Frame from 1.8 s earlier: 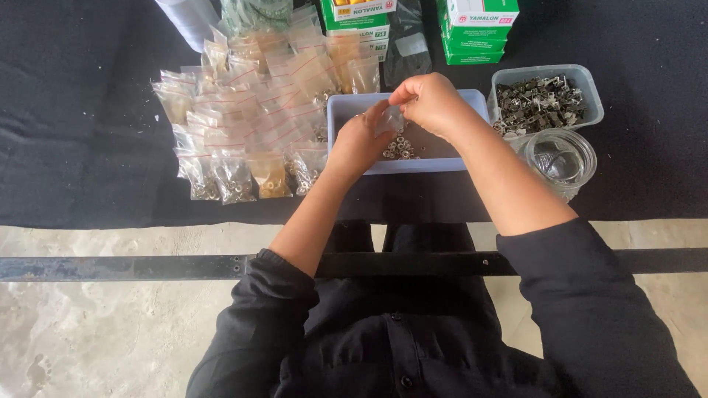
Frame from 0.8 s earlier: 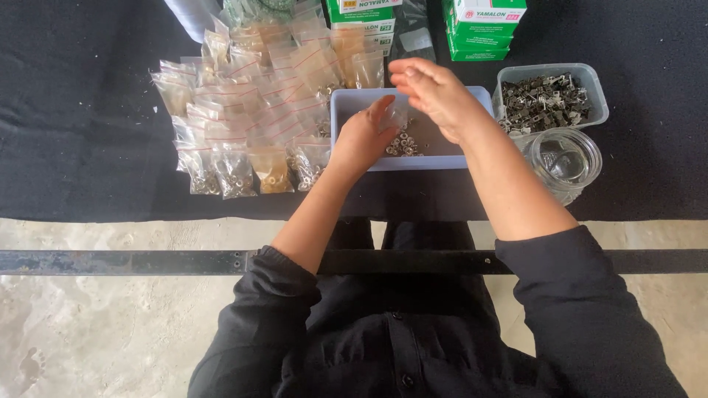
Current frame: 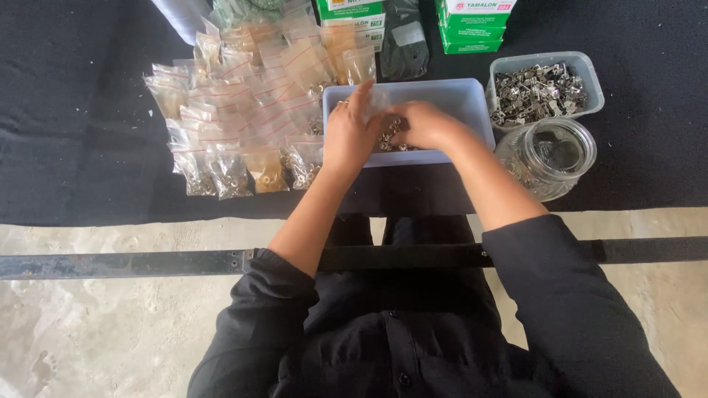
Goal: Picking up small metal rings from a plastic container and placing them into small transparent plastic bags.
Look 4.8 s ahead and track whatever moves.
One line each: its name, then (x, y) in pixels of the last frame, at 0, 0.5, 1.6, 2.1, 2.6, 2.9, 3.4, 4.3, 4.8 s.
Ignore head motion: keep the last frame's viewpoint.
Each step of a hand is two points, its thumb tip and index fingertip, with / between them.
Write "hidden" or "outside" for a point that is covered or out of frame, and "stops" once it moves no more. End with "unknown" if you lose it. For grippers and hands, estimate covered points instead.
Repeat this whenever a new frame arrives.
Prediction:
small clear zip bag: (377, 103) (377, 102) (389, 113) (385, 114) (387, 113) (388, 111) (385, 113) (361, 93) (363, 94)
bunch of small metal rings: (392, 133) (400, 137) (404, 105) (393, 106) (395, 100) hidden hidden hidden hidden
left hand: (383, 114)/(370, 79) (380, 113)/(367, 80) (389, 130)/(385, 95) (391, 133)/(384, 96) (389, 131)/(383, 96) (389, 131)/(382, 95) (387, 127)/(381, 97) (371, 103)/(351, 70) (369, 106)/(355, 74)
right hand: (392, 143)/(386, 119) (406, 153)/(410, 138) (406, 100)/(401, 94) (397, 103)/(391, 94) (402, 105)/(390, 95) (397, 94)/(385, 92) (406, 57)/(372, 53) (376, 140)/(378, 137) (416, 131)/(401, 123)

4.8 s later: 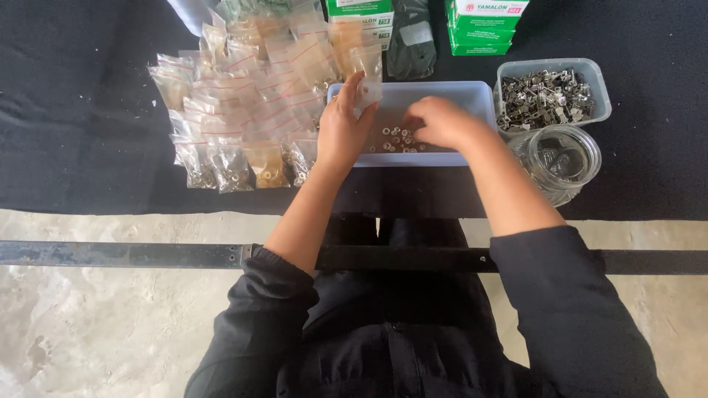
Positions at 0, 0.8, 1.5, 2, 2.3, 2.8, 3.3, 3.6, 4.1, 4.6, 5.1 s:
small clear zip bag: (368, 94) (373, 95) (380, 104) (382, 109) (380, 105) (378, 101) (379, 102) (380, 102) (384, 107) (387, 112) (387, 113)
left hand: (373, 106)/(361, 73) (377, 109)/(368, 75) (388, 120)/(376, 82) (391, 126)/(380, 88) (385, 118)/(374, 84) (385, 116)/(372, 80) (384, 114)/(372, 81) (386, 117)/(374, 82) (391, 124)/(379, 86) (395, 130)/(383, 91) (394, 130)/(385, 91)
right hand: (420, 134)/(406, 124) (410, 149)/(408, 148) (421, 133)/(412, 128) (394, 104)/(386, 97) (409, 107)/(406, 105) (385, 150)/(390, 130) (407, 157)/(403, 135) (411, 155)/(407, 140) (421, 138)/(413, 131) (413, 110)/(417, 100) (403, 96)/(402, 92)

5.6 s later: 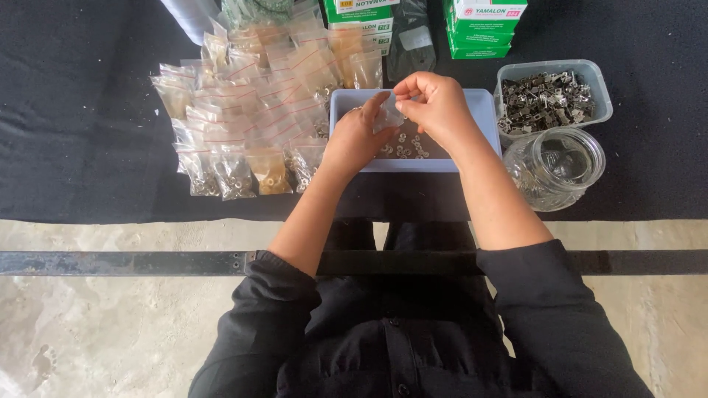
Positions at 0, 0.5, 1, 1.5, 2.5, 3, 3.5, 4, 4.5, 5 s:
right hand: (399, 104)/(394, 96) (415, 121)/(407, 120) (407, 130)/(406, 127) (399, 144)/(401, 138) (393, 105)/(389, 103) (412, 155)/(420, 137) (400, 156)/(401, 142) (416, 156)/(414, 155) (430, 160)/(435, 159) (412, 157)/(402, 146)

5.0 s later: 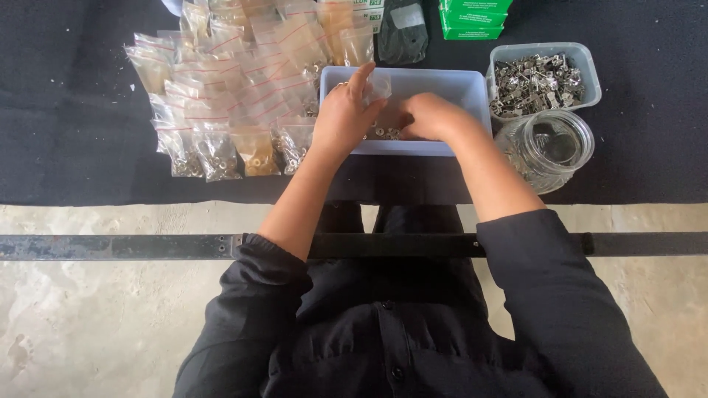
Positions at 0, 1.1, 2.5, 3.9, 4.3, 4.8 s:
right hand: (403, 138)/(393, 127) (393, 84)/(384, 78) (422, 125)/(420, 124) (430, 85)/(431, 81) (409, 135)/(409, 129) (421, 80)/(419, 74)

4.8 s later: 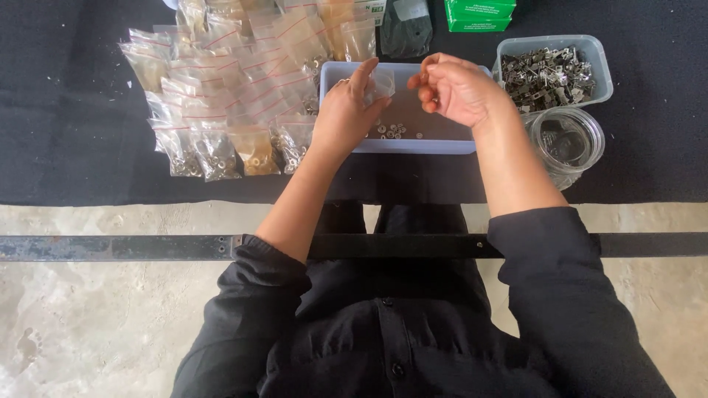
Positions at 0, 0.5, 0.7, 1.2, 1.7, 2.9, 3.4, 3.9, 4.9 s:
small clear zip bag: (379, 85) (381, 85) (380, 84) (380, 83) (383, 86) (382, 88) (389, 104) (381, 95) (376, 78)
left hand: (386, 101)/(374, 61) (385, 100)/(373, 60) (387, 99)/(373, 59) (385, 99)/(372, 59) (386, 103)/(375, 62) (386, 106)/(377, 59) (386, 104)/(374, 64) (394, 114)/(379, 73) (355, 63)/(367, 63)
right hand: (426, 74)/(424, 67) (401, 124)/(393, 122) (411, 87)/(410, 87) (398, 131)/(396, 125) (414, 71)/(419, 73) (459, 14)/(387, 30) (417, 87)/(415, 91) (393, 90)/(392, 94) (389, 106)/(397, 87)

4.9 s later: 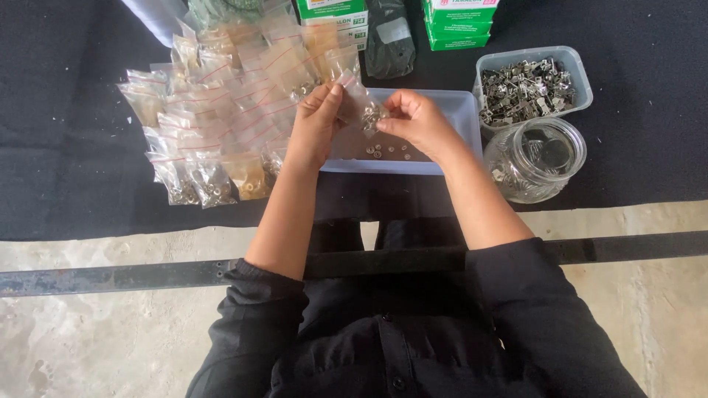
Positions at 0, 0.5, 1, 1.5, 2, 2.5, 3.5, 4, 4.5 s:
small clear zip bag: (360, 103) (376, 105) (415, 43) (366, 35) (360, 40) stops
small yellowish zip bag of rings: (246, 176) (246, 176) (246, 176) (246, 176) (246, 176) (249, 173) (350, 209) (357, 216) (363, 223)
bunch of small metal rings: (372, 117) (391, 91) (411, 63) hidden hidden hidden hidden hidden hidden
left hand: (338, 90)/(349, 90) (369, 119)/(367, 118) (315, 210)/(317, 197) (299, 211)/(298, 203) (298, 210)/(298, 205) (262, 196)/(240, 177) (357, 208)/(335, 204) (371, 214)/(349, 208) (346, 225)/(392, 217)
right hand: (374, 128)/(380, 109) (378, 123)/(381, 110) (423, 35)/(415, 39) (367, 42)/(363, 37) (356, 43)/(351, 29) (346, 180)/(339, 174) (374, 208)/(365, 191) (377, 214)/(379, 211) (373, 216)/(374, 216)

